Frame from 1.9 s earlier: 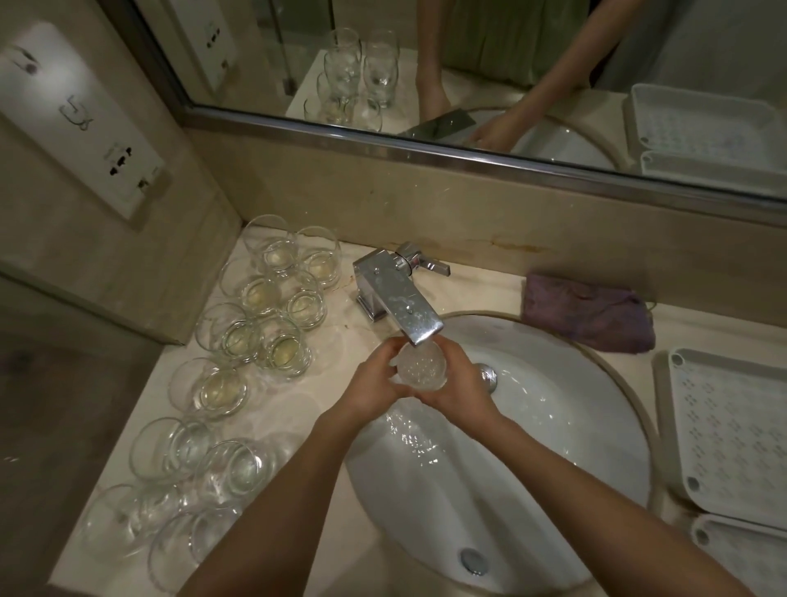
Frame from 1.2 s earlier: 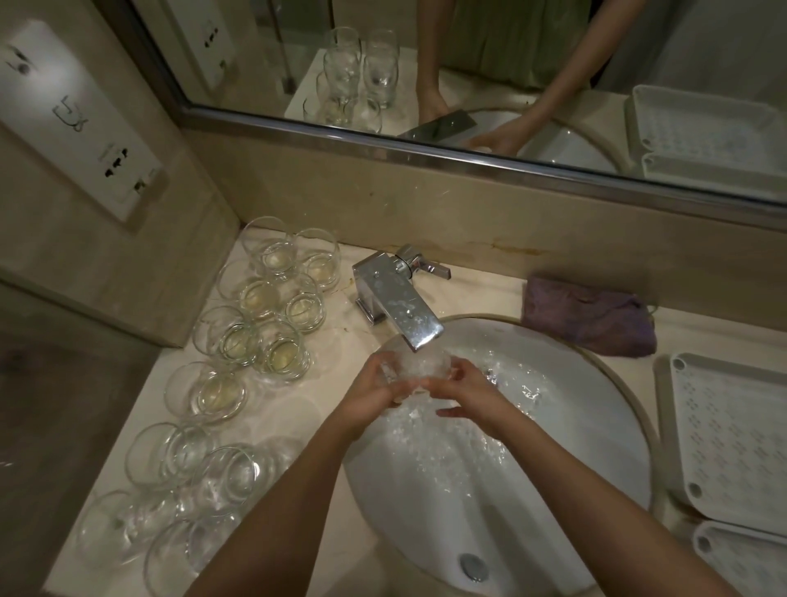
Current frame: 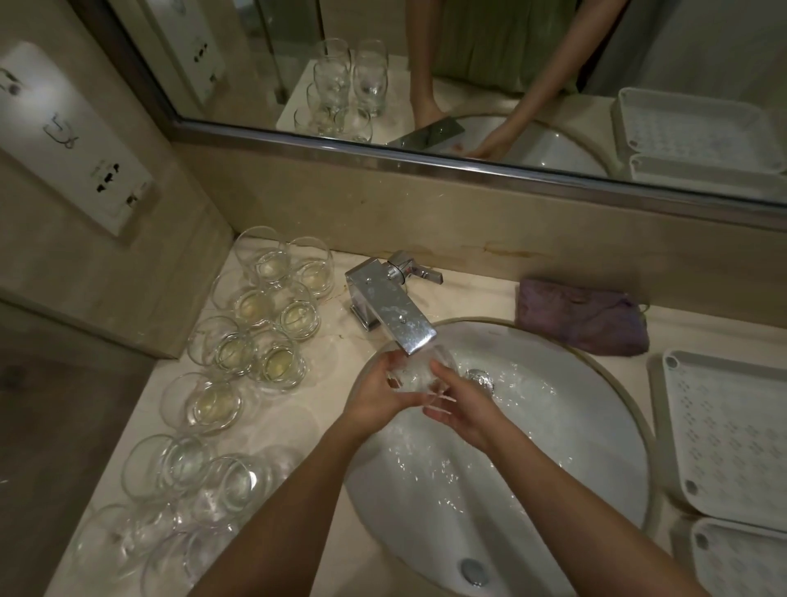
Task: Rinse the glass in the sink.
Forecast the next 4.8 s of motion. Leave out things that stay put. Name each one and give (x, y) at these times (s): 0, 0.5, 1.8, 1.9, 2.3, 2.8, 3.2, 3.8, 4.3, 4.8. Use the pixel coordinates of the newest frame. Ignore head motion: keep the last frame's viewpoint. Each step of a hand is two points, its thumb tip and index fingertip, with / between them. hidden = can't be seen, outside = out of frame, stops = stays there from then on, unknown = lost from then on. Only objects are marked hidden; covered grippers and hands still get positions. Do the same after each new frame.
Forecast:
clear drinking glass: (424, 374) (422, 374) (420, 383) (410, 384) (421, 383) (413, 385) (417, 387) (406, 379) (406, 425) (416, 376)
left hand: (439, 394)/(416, 354) (422, 380)/(410, 348) (415, 403)/(421, 363) (400, 395)/(405, 362) (410, 404)/(412, 364) (405, 409)/(402, 366) (407, 411)/(409, 367) (399, 401)/(392, 362) (406, 380)/(393, 405) (406, 398)/(401, 361)
right hand: (426, 368)/(423, 373) (433, 344)/(416, 371) (407, 420)/(428, 371) (397, 413)/(415, 363) (406, 417)/(426, 368) (398, 417)/(420, 363) (399, 416)/(426, 368) (389, 406)/(414, 357) (398, 395)/(402, 415) (402, 406)/(419, 354)

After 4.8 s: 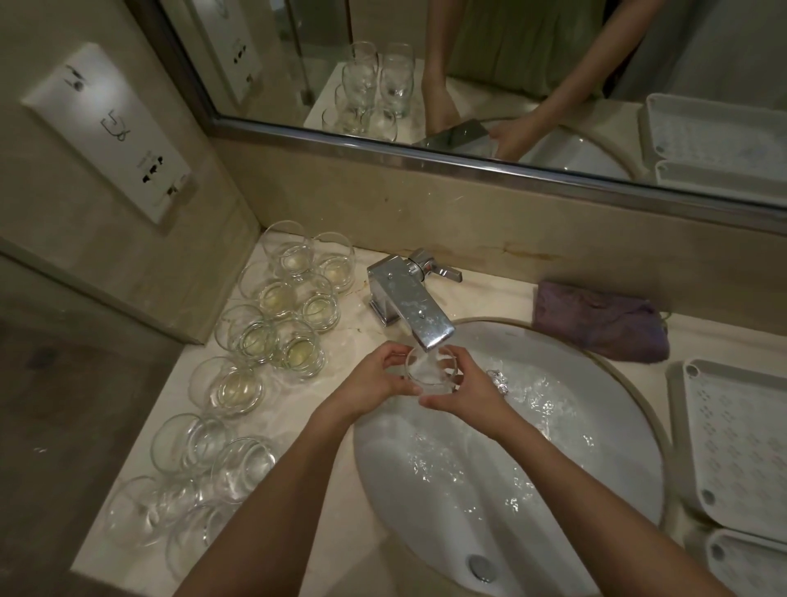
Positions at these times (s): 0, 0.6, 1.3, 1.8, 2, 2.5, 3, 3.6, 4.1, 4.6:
clear drinking glass: (432, 372) (427, 372) (434, 372) (437, 371) (437, 374) (474, 382) (544, 385) (463, 306) (284, 396) (276, 400)
left hand: (421, 392)/(417, 356) (415, 391)/(420, 348) (407, 384)/(412, 354) (408, 386)/(415, 354) (404, 388)/(414, 360) (422, 398)/(430, 359) (435, 413)/(446, 366) (374, 388)/(382, 342) (243, 399)/(191, 347) (243, 405)/(209, 357)
right hand: (417, 400)/(436, 351) (408, 398)/(430, 351) (415, 395)/(442, 349) (416, 396)/(445, 346) (416, 399)/(442, 353) (450, 422)/(478, 353) (549, 416)/(523, 344) (443, 372)/(453, 255) (265, 445)/(271, 362) (279, 445)/(263, 377)

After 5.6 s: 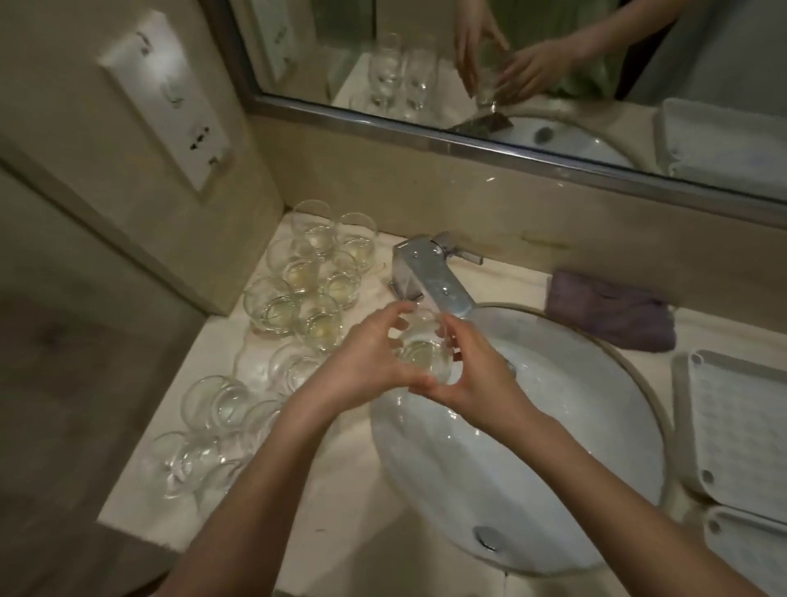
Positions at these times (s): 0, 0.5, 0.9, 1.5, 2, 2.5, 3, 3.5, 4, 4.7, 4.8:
clear drinking glass: (422, 345) (451, 364) (449, 359) (446, 360) (444, 362) (444, 362) (444, 354) (445, 357) (459, 348) (446, 348) (446, 350)
left hand: (438, 381)/(424, 303) (447, 388)/(443, 346) (450, 379)/(446, 337) (434, 371)/(432, 341) (436, 380)/(433, 346) (430, 377)/(432, 349) (432, 379)/(433, 341) (443, 379)/(432, 335) (446, 336)/(437, 335) (445, 353)/(444, 326) (460, 365)/(437, 326)
right hand: (405, 384)/(428, 313) (441, 396)/(456, 348) (436, 388)/(452, 343) (432, 376)/(440, 344) (433, 382)/(439, 341) (435, 383)/(444, 336) (435, 381)/(449, 330) (446, 348)/(449, 347) (457, 365)/(485, 317) (435, 346)/(430, 351) (439, 342)/(429, 348)

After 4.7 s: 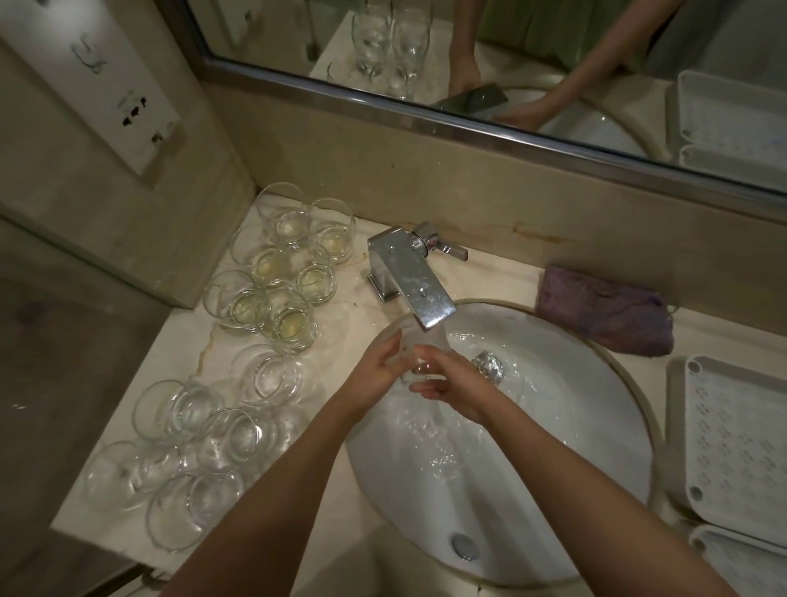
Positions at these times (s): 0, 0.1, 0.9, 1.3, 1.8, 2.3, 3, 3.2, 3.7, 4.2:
clear drinking glass: (423, 350) (423, 351) (432, 345) (436, 360) (434, 363) (427, 358) (424, 357) (430, 349) (432, 348) (417, 357)
left hand: (421, 355)/(421, 326) (436, 369)/(415, 323) (432, 347)/(422, 320) (430, 341)/(431, 351) (437, 338)/(419, 343) (441, 374)/(433, 335) (400, 348)/(402, 332) (403, 348)/(406, 331) (415, 386)/(413, 329) (436, 392)/(407, 336)
right hand: (411, 347)/(406, 352) (416, 343)/(405, 348) (451, 321)/(435, 335) (449, 323)/(448, 339) (437, 339)/(423, 349) (418, 382)/(433, 337) (404, 380)/(431, 337) (408, 372)/(438, 331) (415, 364)/(440, 325) (437, 348)/(439, 325)

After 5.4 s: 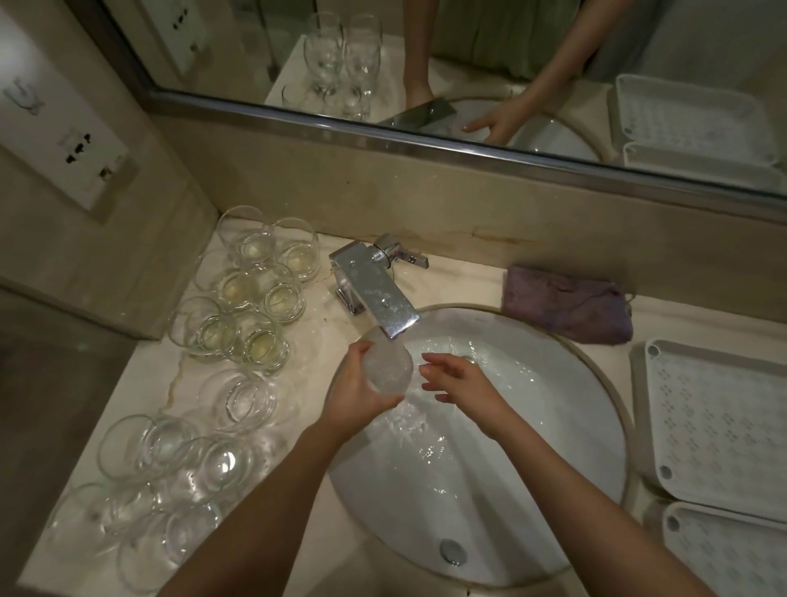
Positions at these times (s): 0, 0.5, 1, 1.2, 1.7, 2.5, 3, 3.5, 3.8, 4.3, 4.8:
clear drinking glass: (386, 366) (410, 397) (435, 391) (433, 361) (422, 387) (107, 363) (165, 376) (177, 378) stops
clear drinking glass: (258, 342) (258, 342) (258, 342) (258, 342) (258, 342) (258, 342) (258, 342) (262, 329) (315, 368) (406, 368) (398, 367)
left hand: (411, 397)/(373, 345) (416, 431)/(403, 360) (408, 393)/(447, 331) (408, 379)/(470, 324) (395, 399)/(446, 350) (159, 380)/(86, 321) (195, 393)/(149, 339) (196, 405)/(158, 344) (225, 374)/(198, 307) (399, 401)/(397, 351) (392, 383)/(387, 341)
right hand: (420, 366)/(418, 354) (455, 376)/(445, 371) (474, 383)/(457, 366) (478, 376)/(462, 357) (479, 390)/(457, 370) (262, 363)/(231, 307) (252, 366)/(229, 301) (260, 358)/(235, 294) (304, 408)/(299, 326) (397, 402)/(408, 341) (393, 392)/(401, 342)

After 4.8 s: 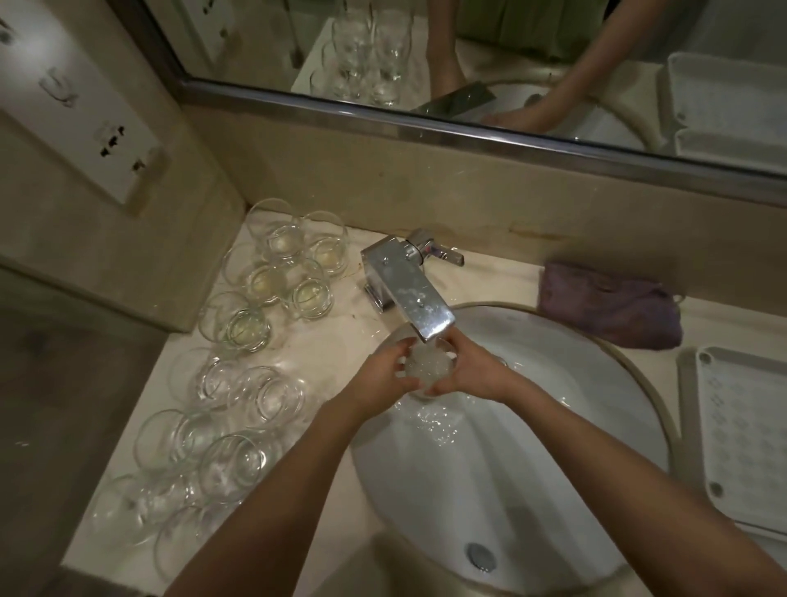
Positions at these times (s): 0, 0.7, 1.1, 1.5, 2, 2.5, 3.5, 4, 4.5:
left hand: (421, 384)/(416, 340) (411, 396)/(411, 355) (425, 389)/(422, 342) (422, 384)/(417, 348) (410, 390)/(414, 358) (427, 389)/(419, 340) (417, 352)/(414, 349) (412, 345)/(416, 349) (441, 356)/(432, 345)
right hand: (422, 393)/(430, 342) (418, 398)/(428, 342) (418, 390)/(439, 337) (424, 395)/(437, 342) (426, 398)/(443, 341) (431, 354)/(444, 352) (421, 368)/(436, 329) (423, 362)/(434, 351) (421, 389)/(435, 348)

